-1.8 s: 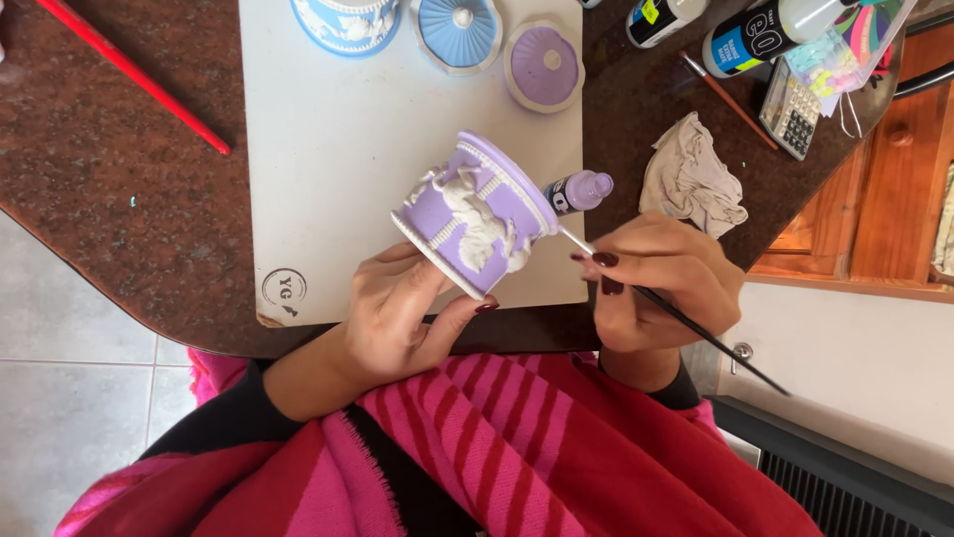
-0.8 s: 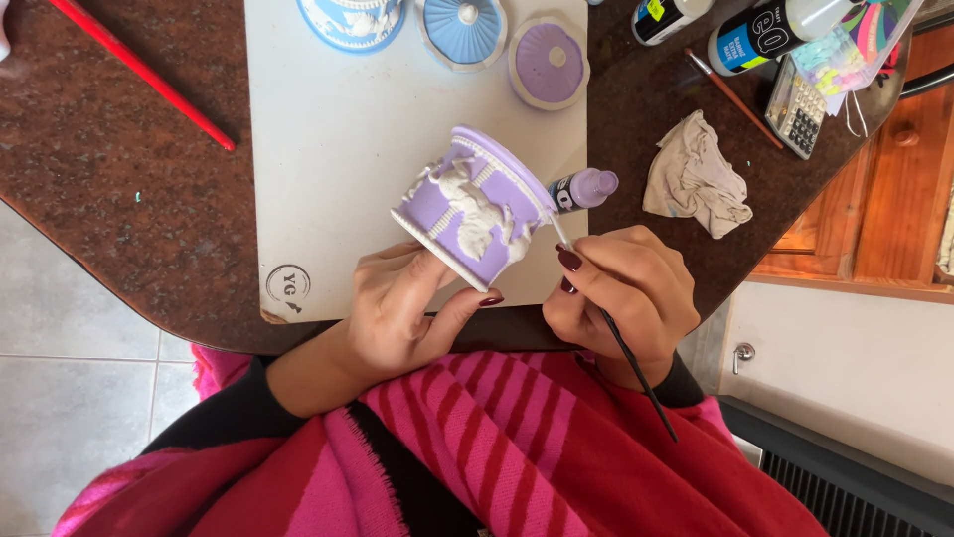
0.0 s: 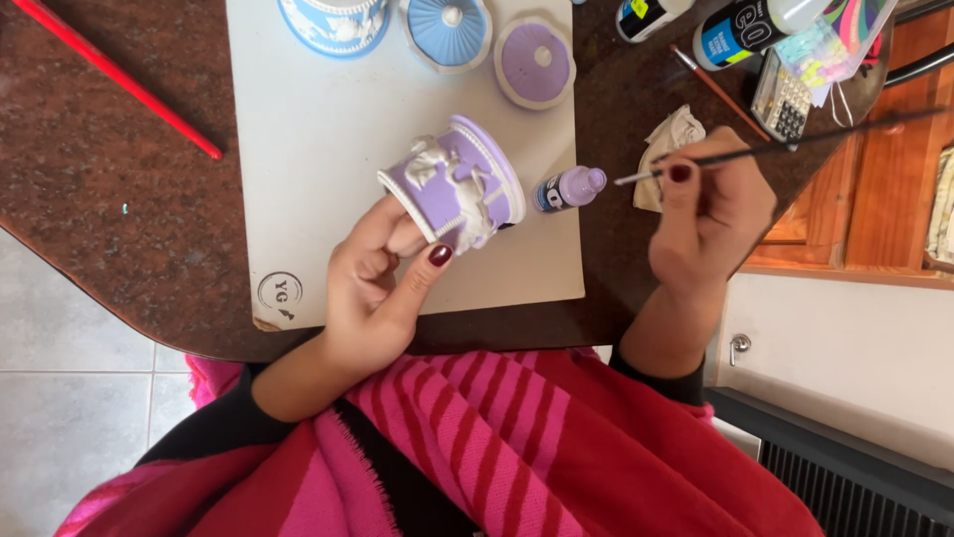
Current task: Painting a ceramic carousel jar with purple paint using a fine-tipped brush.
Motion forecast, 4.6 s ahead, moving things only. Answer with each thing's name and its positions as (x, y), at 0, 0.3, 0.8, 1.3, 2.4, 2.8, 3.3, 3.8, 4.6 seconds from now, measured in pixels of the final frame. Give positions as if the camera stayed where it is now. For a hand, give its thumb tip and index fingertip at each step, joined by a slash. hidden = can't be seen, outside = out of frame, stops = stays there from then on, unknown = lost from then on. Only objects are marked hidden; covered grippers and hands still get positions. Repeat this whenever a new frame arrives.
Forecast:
black fine-tipped paintbrush: (768, 148) (736, 128) (733, 199) (601, 291) (779, 183) (740, 164) (771, 187) (658, 247) (666, 246)
left hand: (443, 255)/(430, 183) (447, 250)/(432, 177) (456, 255)/(437, 183) (468, 264)/(450, 204) (463, 265)/(432, 198) (465, 265)/(441, 200) stops
right hand: (686, 151)/(673, 166) (647, 144)/(643, 155) (694, 177)/(693, 168) (573, 233)/(580, 234) (751, 184)/(728, 181) (680, 158)/(661, 166) (736, 159)/(715, 163) (604, 213)/(619, 211) (606, 215)/(620, 212)

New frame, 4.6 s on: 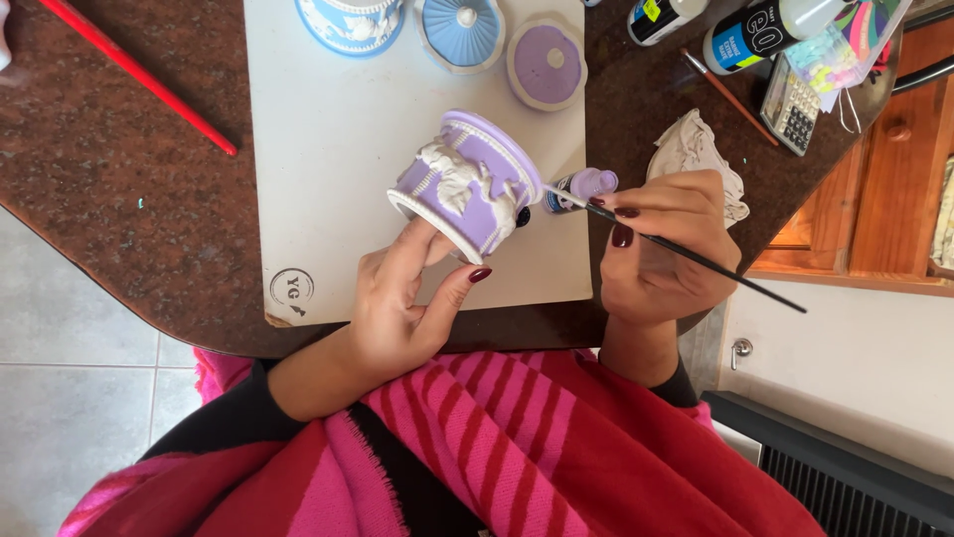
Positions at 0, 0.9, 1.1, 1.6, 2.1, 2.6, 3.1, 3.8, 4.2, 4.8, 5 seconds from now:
purple ceramic carousel jar: (465, 183) (464, 186) (464, 186) (457, 184) (452, 173) (442, 164) (449, 163) (440, 151) (443, 154) (453, 164) (456, 164)
black fine-tipped paintbrush: (674, 248) (660, 265) (645, 268) (591, 275) (595, 279) (589, 287) (714, 225) (743, 158) (752, 165) (641, 243) (630, 240)
left hand: (477, 267)/(456, 201) (477, 268)/(452, 202) (476, 268)/(451, 202) (479, 266)/(453, 208) (467, 257)/(438, 189) (444, 250)/(418, 172) (425, 225)/(424, 159) (448, 229)/(424, 161) (451, 234)/(427, 163) (464, 245)/(438, 179) (465, 247)/(441, 181)
right hand: (614, 217)/(628, 213) (608, 226)/(627, 225) (603, 226)/(622, 232) (573, 229)/(567, 234) (578, 231)/(569, 239) (569, 238)/(559, 246) (687, 209)/(701, 200) (690, 155)/(675, 159) (694, 155)/(678, 161) (600, 209)/(609, 201) (592, 207)/(597, 198)

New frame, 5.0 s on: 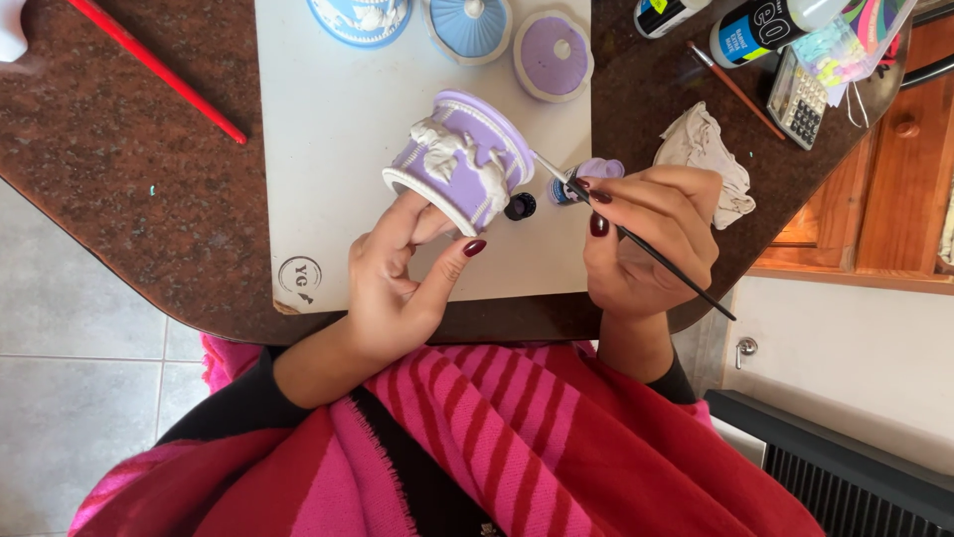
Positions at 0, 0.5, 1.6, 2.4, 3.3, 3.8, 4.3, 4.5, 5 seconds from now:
purple ceramic carousel jar: (459, 161) (462, 164) (463, 166) (466, 166) (487, 186) stops
black fine-tipped paintbrush: (632, 236) (639, 239) (637, 245) (667, 220) (687, 195) (664, 185) (667, 183) (677, 180) (661, 185)
left hand: (468, 243)/(445, 177) (472, 244)/(451, 181) (467, 249)/(443, 176) (459, 244)/(445, 169) (459, 249)/(464, 176) (457, 250)/(461, 180) (453, 246)/(463, 176) (450, 241)/(462, 174) (449, 239)/(462, 174)
right hand: (594, 204)/(599, 194) (600, 207)/(606, 199) (598, 209)/(603, 204) (631, 209)/(635, 208) (666, 195)/(681, 189) (667, 181)/(654, 189) (673, 176)/(659, 188) (674, 174)/(664, 186) (665, 181)/(657, 180)

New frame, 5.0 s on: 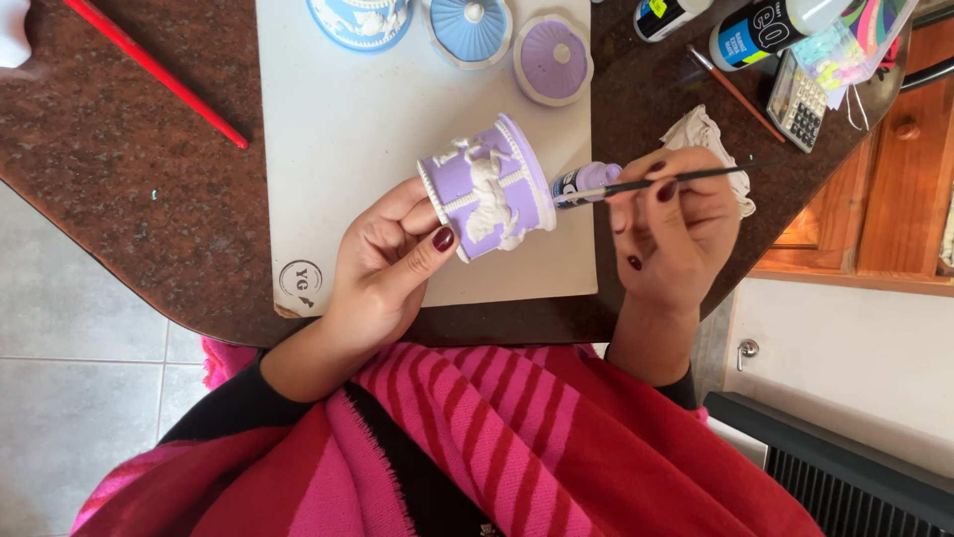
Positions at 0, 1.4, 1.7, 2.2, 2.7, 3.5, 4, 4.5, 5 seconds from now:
purple ceramic carousel jar: (487, 186) (458, 161) (459, 161) (454, 156) (453, 157) (463, 157) (466, 145) stops
black fine-tipped paintbrush: (663, 182) (629, 266) (624, 264) (600, 264) (588, 265) (671, 272) (754, 112) (696, 151) (719, 141)
left hand: (449, 236)/(463, 170) (457, 242)/(435, 166) (456, 241)/(439, 167) (459, 240)/(437, 166) (456, 235)/(438, 163) (433, 217)/(433, 151) (429, 203)/(435, 130) (435, 208)/(438, 138) (439, 213)/(441, 139)
right hand: (668, 178)/(660, 177) (599, 233)/(597, 230) (607, 236)/(601, 235) (595, 228)/(579, 237) (575, 245)/(563, 238) (659, 240)/(657, 240) (701, 118)/(682, 127) (648, 134)/(648, 145) (677, 136)/(663, 141)

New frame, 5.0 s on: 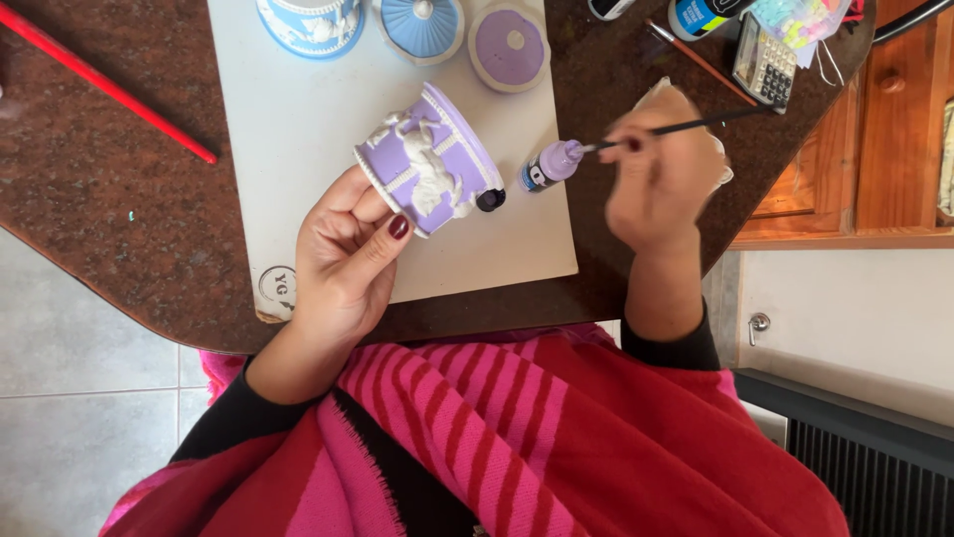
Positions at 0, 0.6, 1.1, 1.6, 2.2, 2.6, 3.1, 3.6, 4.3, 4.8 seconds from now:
purple ceramic carousel jar: (428, 160) (379, 146) stops
black fine-tipped paintbrush: (674, 128) (537, 244) (525, 236) (527, 238) (522, 231) (528, 239) (521, 227) (518, 244) stops
left hand: (403, 222)/(399, 149) (404, 223)/(366, 162) (409, 224)/(377, 170) (411, 224)/(379, 170) (411, 222)/(376, 170) (413, 224)/(376, 170) (412, 225)/(377, 170) (388, 210)/(366, 165) (386, 207)/(363, 156) (390, 214)/(362, 158)
right hand: (632, 127)/(620, 133) (512, 213)/(508, 202) (506, 199)/(493, 192) (506, 199)/(496, 192) (507, 197)/(496, 188) (508, 201)/(496, 193) (505, 195)/(493, 186) (502, 214)/(484, 205) (502, 213)/(482, 203) (506, 206)/(491, 199)

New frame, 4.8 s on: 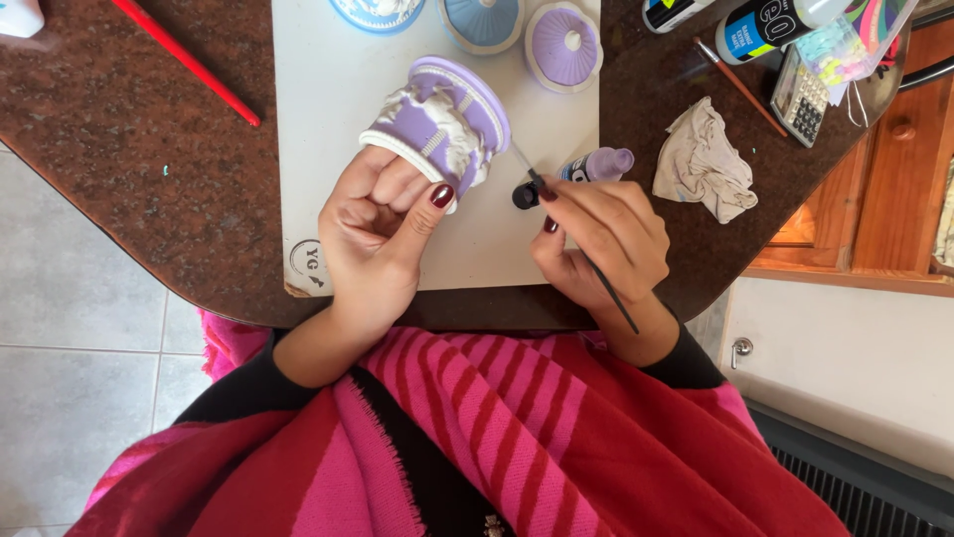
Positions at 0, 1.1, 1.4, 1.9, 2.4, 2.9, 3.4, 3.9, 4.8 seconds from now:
purple ceramic carousel jar: (438, 131) (449, 129) (455, 133) (451, 140) (461, 144) (459, 143) (455, 145) (458, 145) (488, 141)
black fine-tipped paintbrush: (574, 237) (585, 235) (585, 223) (652, 226) (635, 221) (626, 217) (635, 234) (645, 230) (721, 161)
left hand: (443, 195)/(422, 136) (459, 207)/(433, 138) (471, 217)/(448, 157) (418, 183)/(422, 130) (431, 190)/(433, 132) (428, 188)/(431, 129) (422, 186)/(427, 130) (421, 185)/(428, 133) (463, 240)/(453, 148)
right hand: (560, 199)/(552, 189) (567, 201)/(564, 188) (568, 191)/(568, 181) (629, 200)/(628, 194) (600, 197)/(606, 186) (594, 195)/(593, 187) (605, 213)/(599, 203) (615, 203)/(621, 202) (588, 203)/(681, 109)

